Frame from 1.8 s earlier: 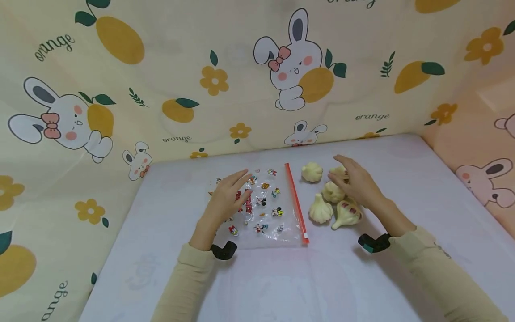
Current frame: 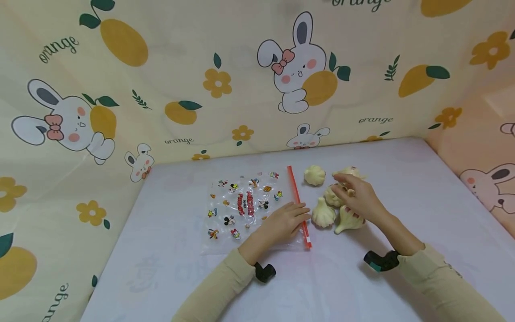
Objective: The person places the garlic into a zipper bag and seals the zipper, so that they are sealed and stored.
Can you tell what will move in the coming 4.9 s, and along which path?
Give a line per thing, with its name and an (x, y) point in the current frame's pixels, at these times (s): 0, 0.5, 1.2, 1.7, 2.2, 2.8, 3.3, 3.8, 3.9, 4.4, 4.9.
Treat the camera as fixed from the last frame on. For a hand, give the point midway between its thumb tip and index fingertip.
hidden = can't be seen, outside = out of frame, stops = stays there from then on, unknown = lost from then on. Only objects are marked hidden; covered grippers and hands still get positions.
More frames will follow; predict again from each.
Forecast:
clear cartoon-print bag with red zipper: (255, 209) (254, 209) (253, 207) (250, 204) (247, 204) stops
left hand: (312, 219) (306, 218) (302, 212) (296, 207) (290, 206) (286, 205) (287, 201) (284, 193) (283, 191) (270, 184) (272, 185)
right hand: (338, 182) (336, 182) (330, 182) (316, 184) (304, 191) (297, 191) stops

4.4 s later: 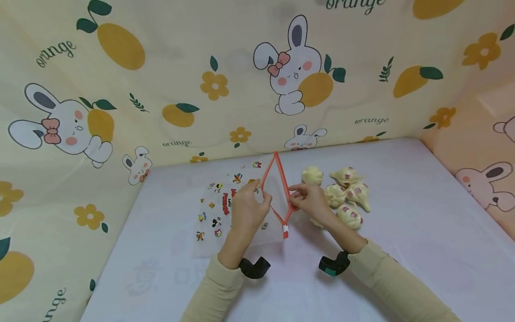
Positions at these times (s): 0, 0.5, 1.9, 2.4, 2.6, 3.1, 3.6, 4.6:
right hand: (294, 194) (295, 195) (325, 188) (344, 202) (350, 205) (354, 209) (355, 214) (357, 212)

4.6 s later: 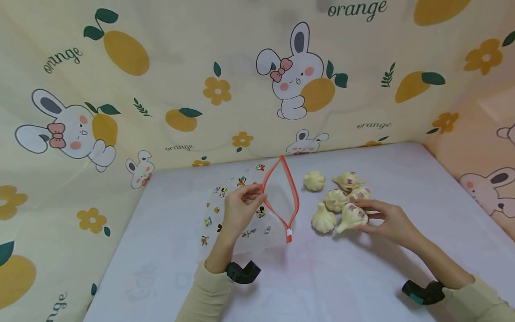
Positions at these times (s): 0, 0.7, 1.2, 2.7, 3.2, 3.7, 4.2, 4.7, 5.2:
garlic bulb with purple marks: (353, 216) (339, 199) (327, 192) (291, 198) (285, 199) (255, 215) (255, 215) (255, 215) hidden
right hand: (360, 217) (348, 200) (334, 193) (298, 198) (294, 199) (305, 199) (321, 205) (329, 211) (331, 215)

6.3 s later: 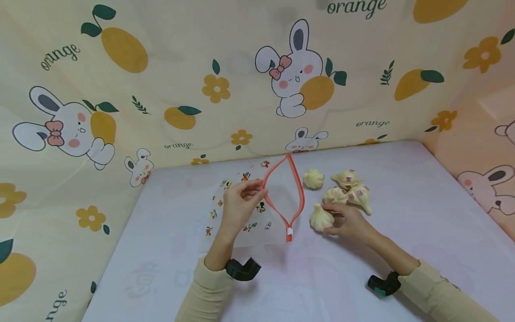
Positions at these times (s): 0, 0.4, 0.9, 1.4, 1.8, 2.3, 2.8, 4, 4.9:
plain white garlic bulb: (322, 219) (322, 219) (321, 213) (319, 206) (319, 200) (316, 194) (312, 191) (290, 195) (259, 206)
right hand: (328, 219) (328, 219) (327, 214) (326, 207) (326, 201) (325, 196) (320, 194) (298, 197) (311, 198)

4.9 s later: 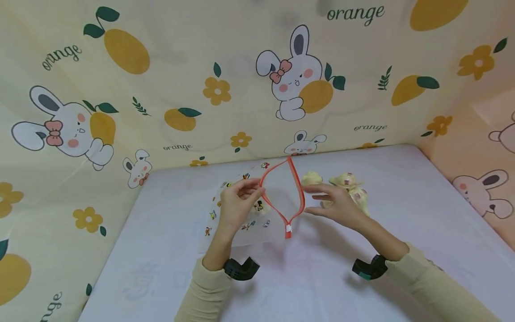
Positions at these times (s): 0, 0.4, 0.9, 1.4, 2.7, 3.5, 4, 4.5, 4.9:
right hand: (310, 200) (325, 199) (343, 195) (360, 192) (364, 197) (364, 198) (365, 197) (366, 193) (366, 191)

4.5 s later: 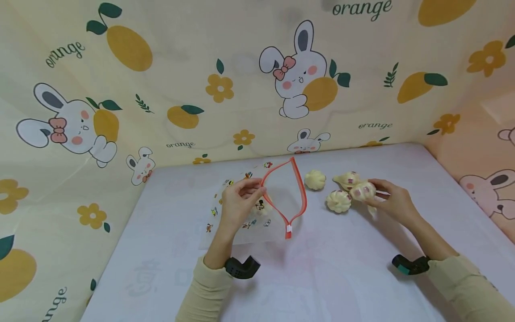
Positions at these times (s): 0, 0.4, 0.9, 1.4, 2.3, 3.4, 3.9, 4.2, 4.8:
garlic bulb with purple marks: (363, 191) (363, 189) (359, 187) (349, 187) (336, 186) (312, 188) (303, 189) (299, 190) (291, 188)
right hand: (370, 192) (370, 190) (367, 188) (356, 187) (343, 186) (322, 188) (311, 189) (305, 190) (298, 189)

